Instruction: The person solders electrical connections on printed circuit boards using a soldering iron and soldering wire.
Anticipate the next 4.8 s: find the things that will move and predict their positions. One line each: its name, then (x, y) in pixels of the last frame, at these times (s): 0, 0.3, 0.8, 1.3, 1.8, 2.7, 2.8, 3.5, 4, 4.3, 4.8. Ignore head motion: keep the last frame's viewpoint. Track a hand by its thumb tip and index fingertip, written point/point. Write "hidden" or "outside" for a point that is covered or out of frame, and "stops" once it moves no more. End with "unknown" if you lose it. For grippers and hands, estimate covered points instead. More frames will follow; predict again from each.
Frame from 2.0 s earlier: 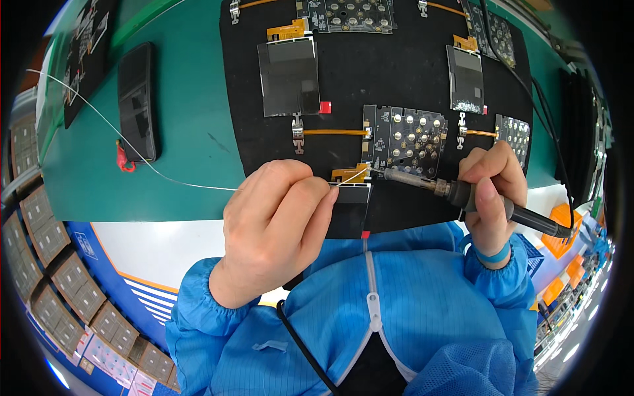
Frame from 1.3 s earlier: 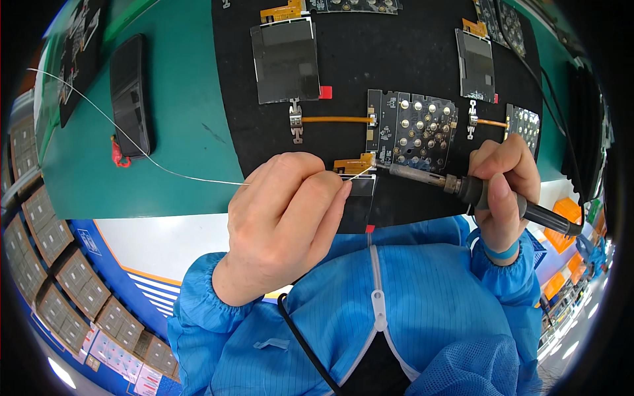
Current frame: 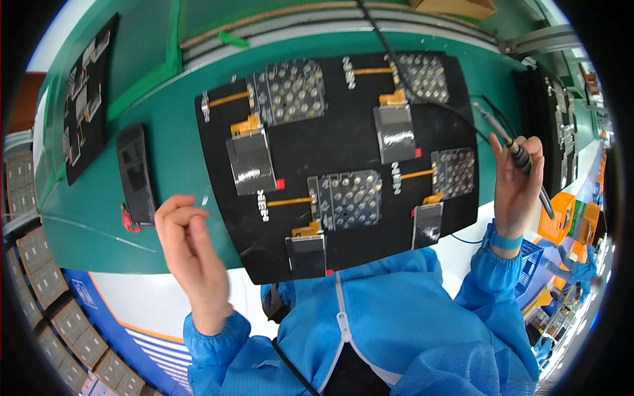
soldering iron: (518, 155) (505, 123) (518, 77) (552, 52) (464, 77) (452, 79) stops
solder wire: (124, 241) (120, 240) (66, 260) (133, 141) outside (210, 53) (214, 54) (217, 48) (224, 48) (231, 51) (233, 51)
left hand: (195, 218)/(205, 216) (200, 201)/(213, 206) (134, 211)/(140, 209) (292, 168)/(305, 146) outside (328, 98)/(331, 90) (333, 98)/(336, 90) (342, 90)/(344, 83) (346, 89)/(349, 74) stops
right hand: (539, 157)/(520, 157) (525, 124)/(510, 131) (526, 69)/(515, 71) (562, 62)/(550, 50) (475, 57)/(467, 73) (455, 57)/(455, 73) (455, 57)/(455, 73) (458, 59)/(454, 73) stops

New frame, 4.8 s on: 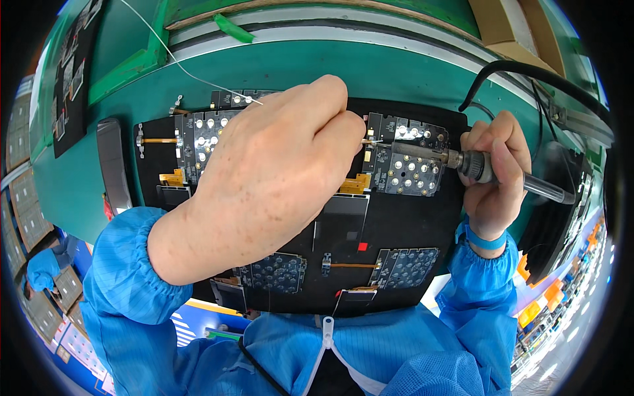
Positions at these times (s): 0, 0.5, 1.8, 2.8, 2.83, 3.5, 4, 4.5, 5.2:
soldering iron: (477, 165) (476, 167) (557, 107) (468, 195) stops
solder wire: (196, 78) (195, 78) (86, 185) (146, 137) (147, 137) (187, 120) (194, 116) (192, 118) (198, 118)
left hand: (337, 142)/(343, 134) (335, 142)/(342, 133) (251, 127)/(257, 120) (302, 189)/(300, 187) (302, 188)/(300, 186) (315, 189)/(314, 191) (323, 190)/(321, 193) (335, 193)/(337, 177) (338, 196)/(338, 176)
right hand: (500, 147)/(487, 154) (499, 149)/(485, 151) (578, 113)/(564, 110) (489, 178)/(475, 178) stops

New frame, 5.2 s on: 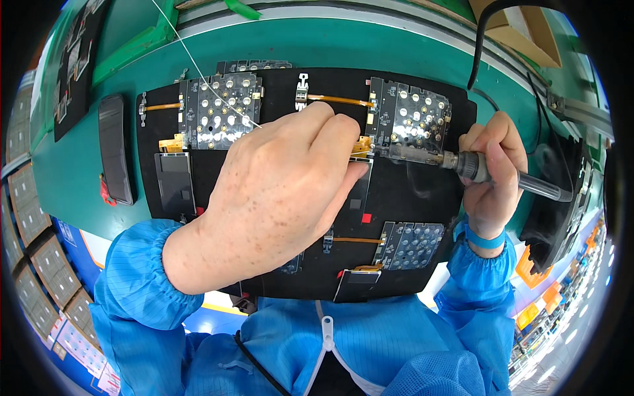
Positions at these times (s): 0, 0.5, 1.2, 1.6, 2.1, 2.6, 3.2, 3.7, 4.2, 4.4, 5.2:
soldering iron: (474, 166) (572, 135) (489, 142) (477, 138) (479, 140) (478, 141) (478, 142) (486, 143) (579, 149) (553, 79) (459, 237)
solder wire: (206, 81) (109, 101) (159, 42) (171, 40) (202, 24) (225, 12) (218, 12) (222, 15) (211, 20) (123, 53) (199, 183)
left hand: (344, 166)/(345, 142) (279, 105)/(300, 94) (325, 114)/(324, 104) (325, 119)/(326, 108) (341, 115)/(342, 89) (355, 107)/(343, 107) (355, 104)/(337, 106) (363, 102)/(343, 102) (358, 88)/(337, 83) (306, 32)/(300, 50) (327, 246)/(329, 246)
right hand: (494, 150)/(480, 153) (589, 144)/(570, 125) (513, 127)/(496, 135) (498, 116)/(485, 127) (499, 117)/(487, 131) (499, 118)/(486, 128) (502, 121)/(487, 128) (510, 122)/(494, 127) (594, 152)/(583, 146) (559, 72)/(558, 76) (479, 227)/(466, 223)

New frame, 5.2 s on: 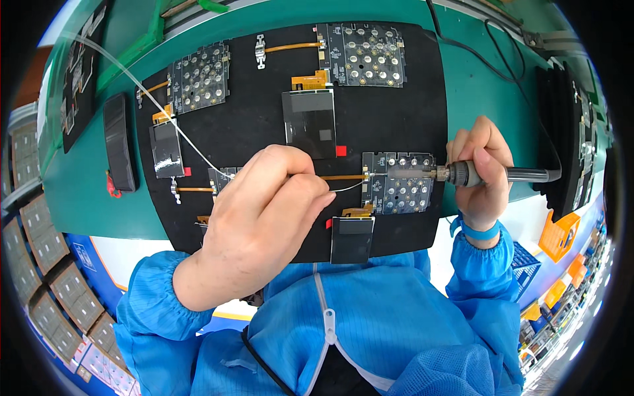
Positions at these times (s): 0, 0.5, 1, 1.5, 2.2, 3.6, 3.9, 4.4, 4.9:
soldering iron: (466, 173) (460, 177) (461, 177) (462, 175) (465, 177) (466, 207) (466, 201) (468, 206) (465, 207)
solder wire: (183, 136) (191, 127) (214, 123) (218, 121) (223, 122) (176, 155) (185, 166) (194, 171) (208, 152)
small LCD screen with orange ribbon: (352, 240) (352, 240) (352, 240) (352, 240) (352, 240) (345, 254) stops
left hand: (318, 196)/(317, 190) (319, 190)/(319, 185) (332, 186)/(333, 181) (340, 183)/(344, 169) (344, 178)/(346, 168) (335, 222)/(330, 218) (331, 222)/(329, 199) (334, 226)/(339, 223) (342, 215)/(343, 215)
right hand: (483, 155)/(469, 158) (477, 161)/(465, 164) (479, 162)/(467, 162) (482, 160)/(469, 161) (484, 159)/(471, 160) (491, 194)/(471, 195) (486, 187)/(469, 191) (490, 190)/(473, 192) (486, 192)/(469, 192)

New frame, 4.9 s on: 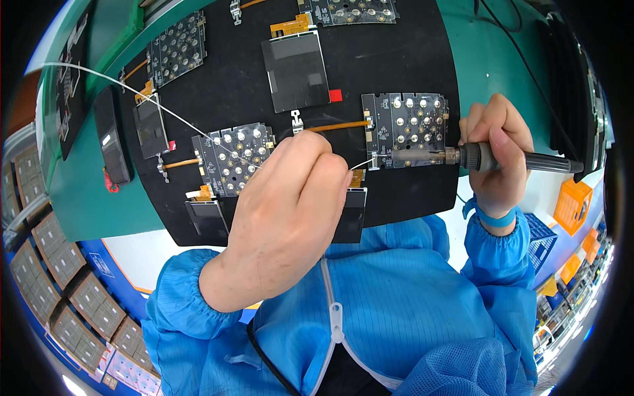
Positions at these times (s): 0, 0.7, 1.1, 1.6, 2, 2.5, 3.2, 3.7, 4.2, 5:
soldering iron: (477, 156) (478, 160) (476, 164) (537, 117) hidden (480, 165) (479, 163) (479, 164) (481, 163) (510, 152)
solder wire: (183, 121) (200, 117) (187, 144) (145, 135) (109, 134) (147, 122) (163, 129) (171, 130) (181, 132) (160, 128)
small LCD screen with orange ribbon: (350, 217) (350, 217) (349, 219) (349, 210) (346, 217) (359, 214) (360, 212) (364, 212) stops
left hand: (336, 175)/(336, 173) (347, 174)/(347, 171) (334, 194)/(329, 182) (333, 182)/(334, 173) (342, 184)/(338, 174) (353, 172)/(347, 175) (353, 166)/(351, 170) (354, 163)/(352, 169) (354, 162)/(352, 167) (359, 166)/(355, 164)
right hand: (498, 137)/(479, 140) (499, 138)/(481, 142) (498, 142)/(480, 146) (559, 102)/(539, 103) unknown

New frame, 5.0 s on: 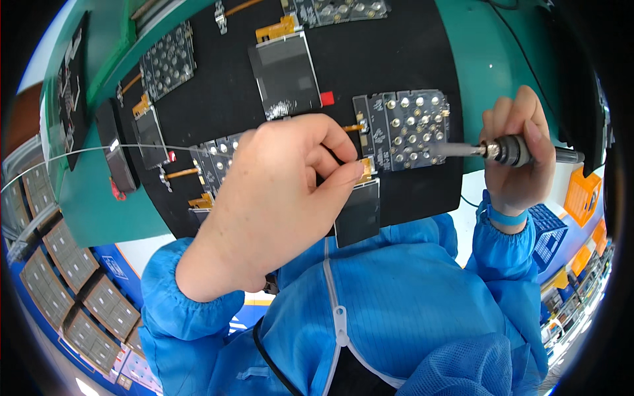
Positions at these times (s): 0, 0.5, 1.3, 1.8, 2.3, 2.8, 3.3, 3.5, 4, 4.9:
soldering iron: (511, 150) hidden (478, 154) (475, 159) (476, 158) (476, 157) (476, 163) (475, 163) (476, 161) (479, 157)
solder wire: (154, 146) (95, 98) (137, 158) (155, 144) (167, 141) (172, 142) (177, 141) (175, 144) (170, 152) (178, 153)
left hand: (351, 170)/(346, 169) (301, 186)/(299, 174) (314, 200)/(313, 195) (324, 192)/(321, 184) (328, 189)/(328, 182) (334, 185)/(336, 182) (338, 185)/(343, 184) (343, 187)/(347, 179) (346, 190)/(350, 168) (347, 189)/(351, 170)

